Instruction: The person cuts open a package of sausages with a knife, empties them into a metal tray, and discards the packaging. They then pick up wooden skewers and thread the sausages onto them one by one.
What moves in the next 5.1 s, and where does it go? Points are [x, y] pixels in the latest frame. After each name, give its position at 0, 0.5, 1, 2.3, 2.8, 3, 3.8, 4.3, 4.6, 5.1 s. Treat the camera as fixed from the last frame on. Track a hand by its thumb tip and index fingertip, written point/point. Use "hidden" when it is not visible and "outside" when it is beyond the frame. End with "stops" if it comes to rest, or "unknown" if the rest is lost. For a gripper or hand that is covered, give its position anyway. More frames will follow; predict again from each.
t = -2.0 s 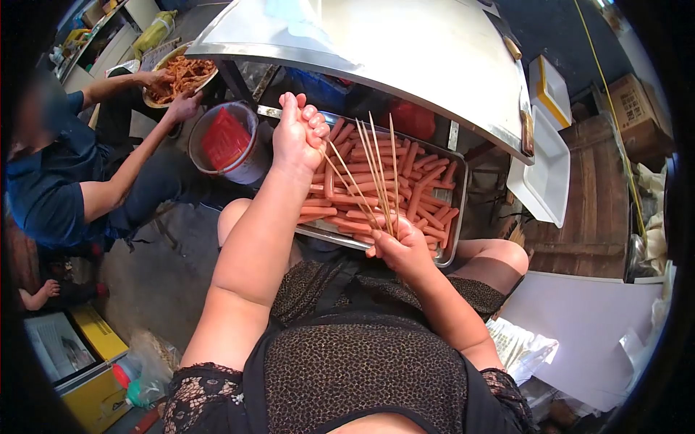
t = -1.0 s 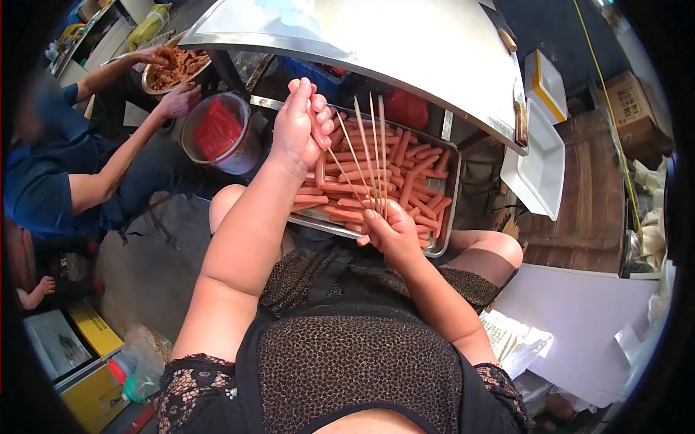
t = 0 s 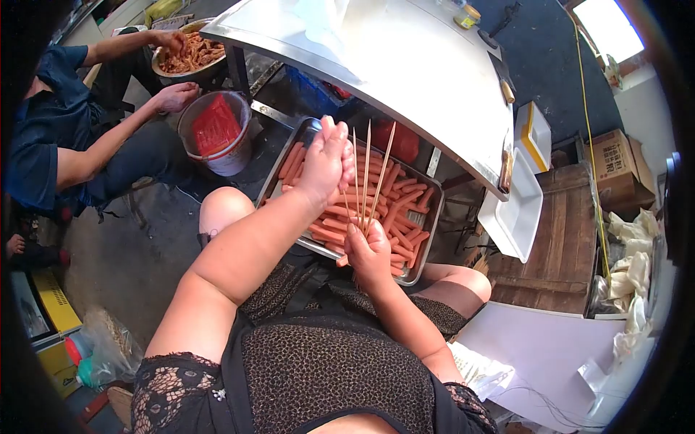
bunch of wooden skewers: [366, 182] [383, 169] [373, 163] [473, 119] [427, 193] [398, 194] [376, 200] [375, 198] [374, 197] [374, 192]
pink sausage: [335, 150] [351, 157] [344, 152] [467, 119] stops
pink sausage: hidden hidden hidden hidden [366, 185] [358, 158] [312, 138] [311, 135] [315, 132] [328, 146]
left hand: [345, 124]/[343, 144] [359, 138]/[365, 135] [351, 129]/[361, 128] [350, 209]/[351, 193] [356, 199]/[358, 185] [361, 158]/[371, 147] [310, 109]/[321, 117] [311, 108]/[320, 114] [318, 105]/[326, 114] [329, 106]/[335, 115]
right hand: [352, 225]/[350, 221] [371, 215]/[366, 208] [363, 207]/[360, 191] [477, 154]/[474, 157] [423, 233]/[411, 230] [397, 237]/[385, 235] [369, 245]/[362, 240] [367, 244]/[361, 239] [366, 244]/[359, 240] [368, 236]/[362, 230]

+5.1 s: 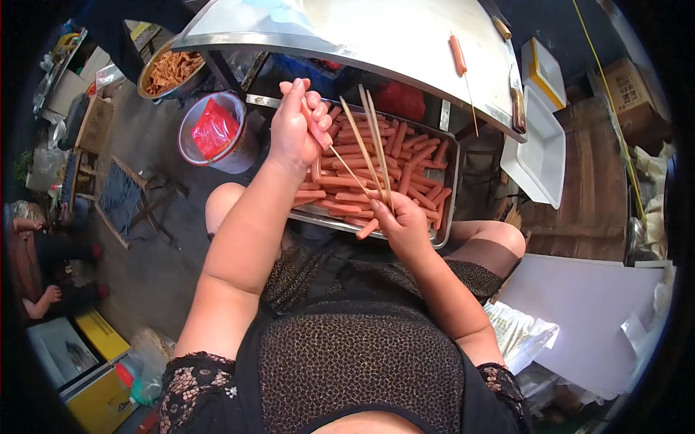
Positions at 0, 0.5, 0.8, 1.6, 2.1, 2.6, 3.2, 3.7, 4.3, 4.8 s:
bunch of wooden skewers: [372, 154] [370, 172] [372, 161] [361, 128] [360, 118] [446, 45] [432, 127] [370, 153] [372, 153] [373, 159]
pink sausage: [309, 117] [308, 109] [314, 111] [319, 112] [326, 113] [436, 57] [457, 58] stops
pink sausage: hidden hidden hidden hidden hidden hidden [369, 137] [292, 110] [290, 108] [304, 113]
left hand: [299, 77]/[309, 84] [310, 81]/[313, 81] [313, 82]/[318, 85] [323, 89]/[322, 89] [335, 96]/[333, 95] [352, 149]/[353, 135] [362, 158]/[361, 149] [280, 89]/[297, 96] [278, 87]/[294, 94] [292, 78]/[294, 87]
right hand: [374, 203]/[368, 197] [366, 216]/[360, 206] [366, 206]/[359, 196] [353, 174]/[349, 165] [350, 167]/[346, 165] [452, 83]/[451, 85] [439, 173]/[427, 169] [373, 203]/[364, 195] [375, 205]/[366, 197] [374, 208]/[366, 200]

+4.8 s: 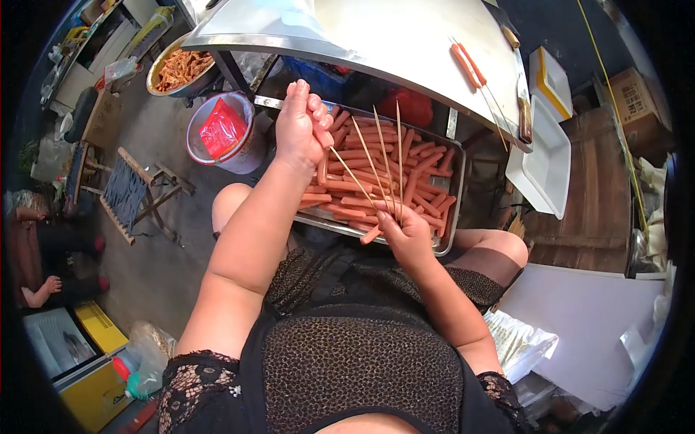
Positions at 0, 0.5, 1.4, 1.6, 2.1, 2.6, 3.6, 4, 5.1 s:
bunch of wooden skewers: [380, 165] [382, 157] [371, 131] [373, 134] [466, 51] [439, 148] [385, 165] [380, 159] [368, 139]
pink sausage: [313, 117] [322, 126] [333, 133] [335, 135] [457, 72] [465, 77] stops
pink sausage: hidden hidden hidden hidden hidden [377, 155] [312, 114] [319, 120] [323, 117]
left hand: [302, 82]/[304, 91] [319, 95]/[321, 112] [333, 105]/[336, 111] [341, 110]/[339, 124] [368, 181]/[365, 173] [382, 162]/[374, 163] [307, 86]/[316, 93] [313, 92]/[320, 108] [327, 93]/[330, 111]
right hand: [380, 213]/[371, 206] [374, 203]/[366, 195] [359, 175]/[354, 173] [361, 180]/[356, 178] [479, 90]/[478, 95] [437, 185]/[423, 184] [380, 212]/[372, 201] [371, 204]/[363, 191] [367, 182]/[362, 173]

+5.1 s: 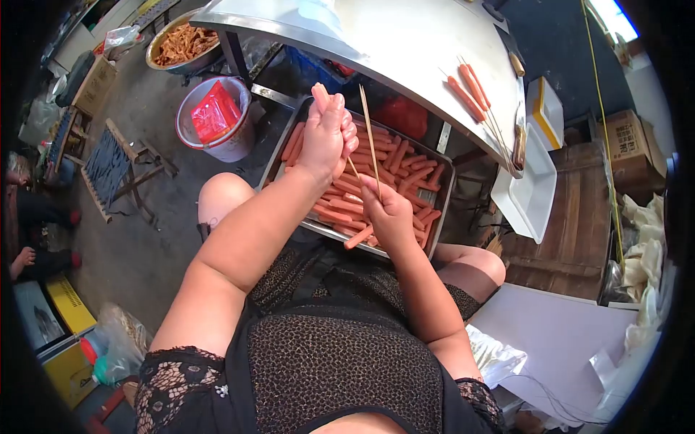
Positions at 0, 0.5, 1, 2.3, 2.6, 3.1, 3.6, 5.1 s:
bunch of wooden skewers: [370, 146] [370, 133] [429, 123] [449, 169] [440, 165] [429, 172] [372, 178] [365, 166]
pink sausage: [330, 117] [333, 120] [399, 104] [463, 84] stops
pink sausage: hidden hidden hidden hidden hidden [376, 159] [309, 116] [324, 118]
left hand: [339, 95]/[338, 113] [340, 100]/[342, 105] [356, 100]/[361, 100] [357, 194]/[364, 180] [357, 193]/[363, 180] [373, 170]/[371, 162] [302, 85]/[314, 91] [332, 91]/[329, 106]
right hand: [364, 189]/[358, 179] [358, 180]/[354, 167] [416, 144]/[412, 133] [437, 207]/[434, 197] [428, 204]/[419, 200] [424, 208]/[415, 212] [378, 230]/[371, 216] [364, 215]/[358, 201]

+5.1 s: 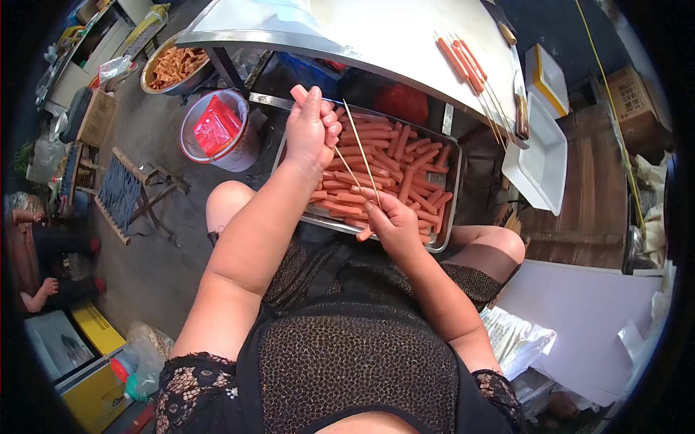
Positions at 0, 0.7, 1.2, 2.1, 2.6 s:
bunch of wooden skewers: [363, 155] [351, 122] [358, 114] [363, 142] [351, 120]
pink sausage: [313, 114] [329, 120] [331, 116] [320, 108] [323, 112]
left hand: [316, 87]/[316, 102] [334, 99]/[339, 111] [339, 100]/[339, 94] [325, 85]/[327, 90] [330, 94]/[332, 91]
right hand: [368, 205]/[361, 191] [362, 174]/[357, 163] [355, 164]/[353, 154] [365, 195]/[358, 184] [352, 171]/[347, 159]

